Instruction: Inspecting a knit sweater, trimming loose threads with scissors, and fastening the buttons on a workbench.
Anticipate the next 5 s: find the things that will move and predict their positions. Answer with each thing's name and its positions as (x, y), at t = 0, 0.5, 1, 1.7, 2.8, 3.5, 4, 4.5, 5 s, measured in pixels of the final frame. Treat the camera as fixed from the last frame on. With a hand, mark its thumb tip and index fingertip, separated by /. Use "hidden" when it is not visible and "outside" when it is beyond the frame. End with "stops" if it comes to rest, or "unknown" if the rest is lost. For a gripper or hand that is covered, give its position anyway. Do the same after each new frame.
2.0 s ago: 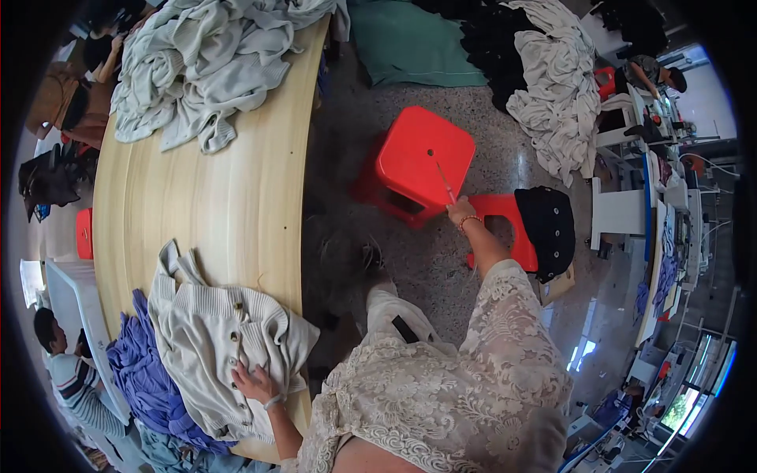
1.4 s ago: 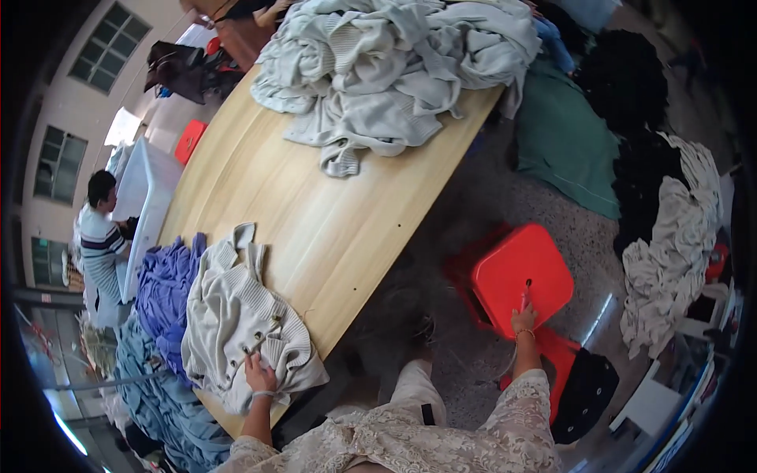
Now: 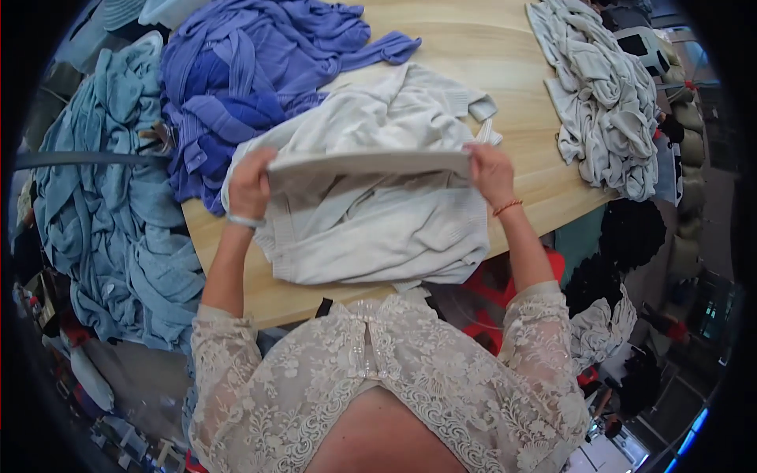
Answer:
left hand: (259, 176)/(272, 155) (295, 244)/(293, 223) (285, 247)/(280, 241) (312, 234)/(311, 230) (317, 209)/(319, 207) (310, 217)/(314, 211) (324, 219)/(329, 192) (318, 198)/(322, 176) (339, 192)/(339, 193)
right hand: (473, 159)/(466, 148) (452, 188)/(452, 176) (494, 195)/(490, 190) (323, 234)/(322, 227) (330, 221)/(325, 203) (336, 218)/(324, 209) (345, 217)/(344, 212) (352, 215)/(352, 209) (349, 211)/(351, 197)

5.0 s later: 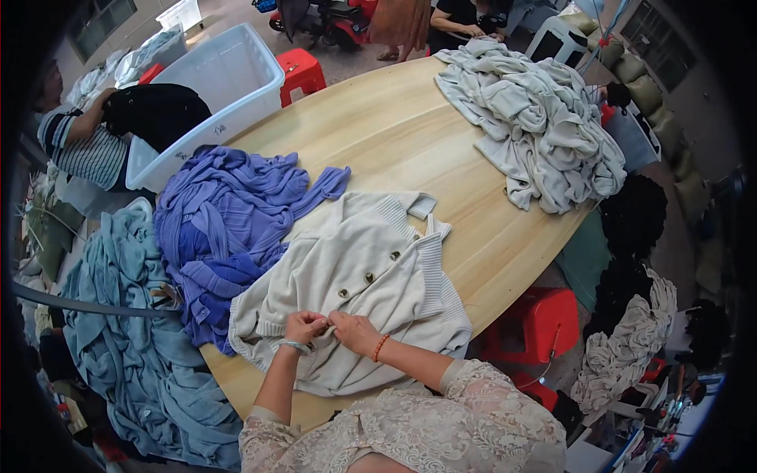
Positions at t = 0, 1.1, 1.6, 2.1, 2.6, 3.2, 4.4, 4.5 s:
left hand: (325, 318)/(326, 319) (327, 333)/(329, 326) (322, 330)/(324, 325) (344, 302)/(347, 293) (352, 302)/(351, 301) (345, 312)/(348, 305) (352, 301)/(351, 293) (360, 300)/(361, 292)
right hand: (337, 332)/(335, 320) (344, 331)/(337, 327) (342, 331)/(336, 328) (356, 322)/(356, 320) (355, 319)/(357, 308) (362, 312)/(355, 303) (381, 312)/(383, 310) (379, 312)/(382, 310)

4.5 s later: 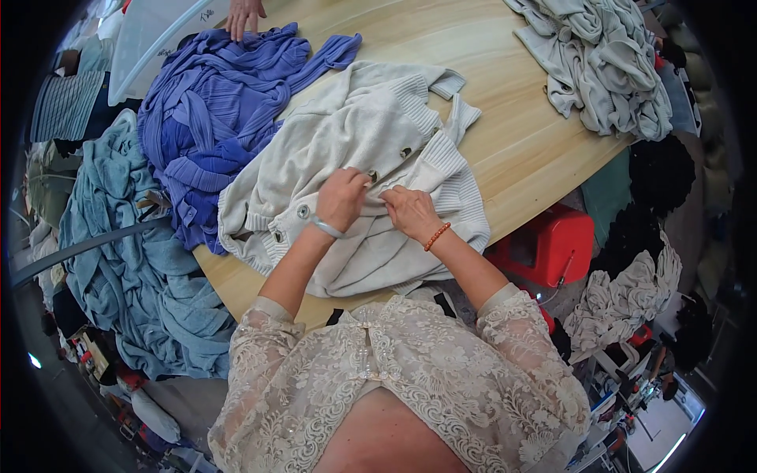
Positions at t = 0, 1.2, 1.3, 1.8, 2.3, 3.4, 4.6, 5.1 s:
cream knit cardigan with buttons: (355, 180) (342, 189) (342, 189) (349, 193) (363, 186) (347, 185) (360, 182) (365, 177)
left hand: (364, 189)/(366, 180) (385, 202)/(387, 193) (381, 199)/(383, 194) (368, 204)/(373, 199) (383, 198)/(389, 189) (400, 205)/(401, 195) (395, 203)/(400, 193) (394, 180)/(395, 175)
right hand: (386, 204)/(389, 202) (393, 201)/(390, 191) (394, 203)/(390, 193) (389, 206)/(382, 202) (407, 213)/(409, 212) (411, 205)/(408, 195) (408, 217)/(415, 216) (411, 214)/(413, 209)

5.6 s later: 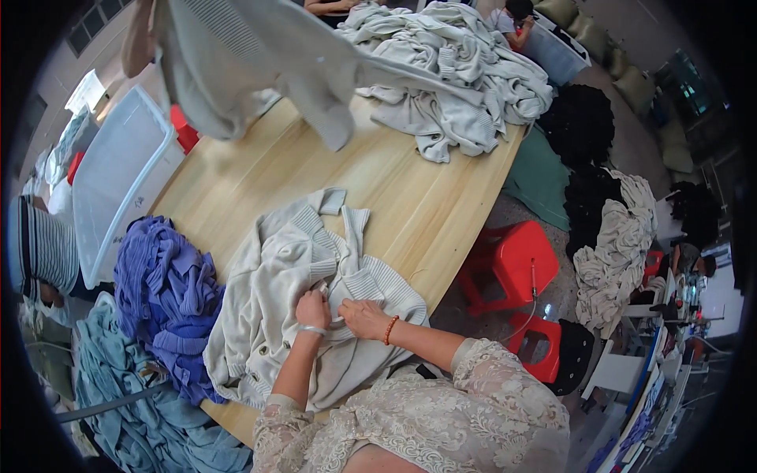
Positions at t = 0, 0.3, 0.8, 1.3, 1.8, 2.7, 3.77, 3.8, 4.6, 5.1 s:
cream knit cardigan with buttons: (307, 302) (311, 300) (301, 309) (299, 315) (298, 324) (310, 339) (271, 323) (260, 321) (140, 218) hidden
left hand: (324, 300)/(322, 299) (330, 306)/(330, 305) (334, 324)/(336, 313) (330, 321)/(335, 316) (328, 345)/(317, 325) (342, 361)/(289, 313) (277, 377)/(269, 360) (280, 378)/(266, 359) (301, 371)/(280, 361) (280, 387)/(260, 379)
right hand: (348, 317)/(347, 315) (337, 318)/(334, 306) (347, 322)/(342, 314) (348, 315)/(337, 314) (344, 310)/(350, 313) (369, 312)/(357, 310) (259, 323)/(256, 313) (249, 320)/(245, 311) (110, 102)/(107, 103) (326, 318)/(322, 311)

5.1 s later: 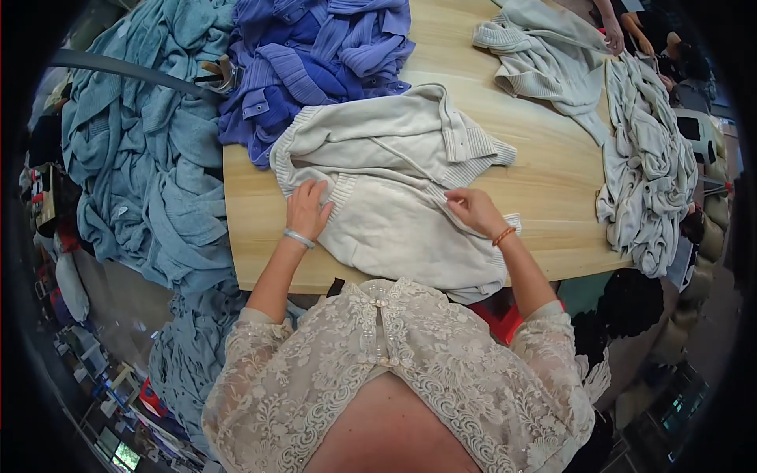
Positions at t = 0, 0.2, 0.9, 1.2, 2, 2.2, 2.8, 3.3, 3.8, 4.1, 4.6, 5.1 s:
cream knit cardigan with buttons: (390, 189) (392, 184) (384, 184) (387, 181) (412, 203) (408, 200) (413, 199) (414, 201) (413, 197) (423, 192) (409, 194) (426, 199)
left hand: (330, 205)/(324, 181) (351, 195)/(343, 168) (249, 162)/(243, 147) (300, 126)/(285, 114) (342, 174)/(333, 169) (352, 128)/(328, 105) (355, 139)/(349, 132) (350, 217)/(340, 199) (346, 230)/(345, 222) (349, 229)/(346, 231) (355, 193)/(353, 187) (354, 202)/(353, 200)
right hand: (450, 206)/(449, 196) (449, 236)/(459, 211) (470, 194)/(472, 190) (452, 143)/(467, 132) (533, 195)/(529, 187) (529, 196)/(526, 187) (526, 201)/(523, 194) (525, 212)/(520, 202) (395, 230)/(393, 202) (360, 238)/(362, 229) (363, 238)/(369, 230) (355, 220)/(366, 204)

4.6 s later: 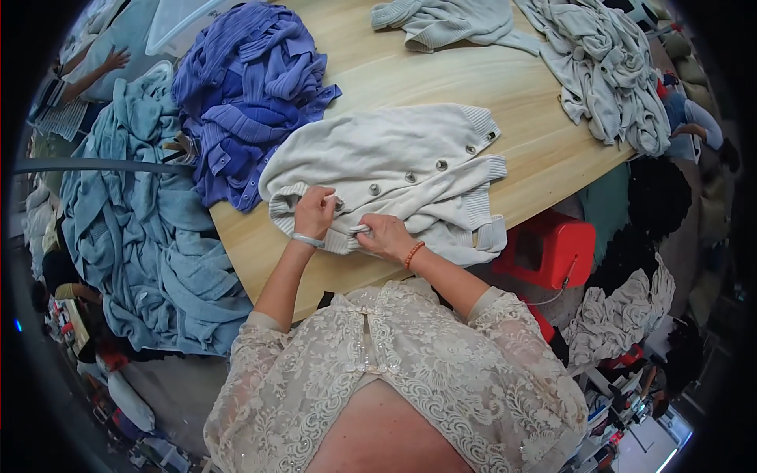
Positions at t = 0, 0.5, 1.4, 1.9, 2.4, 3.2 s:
cream knit cardigan with buttons: (384, 180) (405, 180) (412, 179) (403, 181) stops
left hand: (335, 198)/(332, 194) (340, 209)/(340, 208) (336, 215)/(341, 211) (318, 214)/(320, 211) (368, 201)/(366, 191) (371, 223)/(377, 214)
right hand: (359, 236)/(362, 227) (347, 223)/(350, 204) (353, 225)/(353, 216) (372, 229)/(373, 230) (386, 225)/(387, 225) (376, 230)/(381, 216)

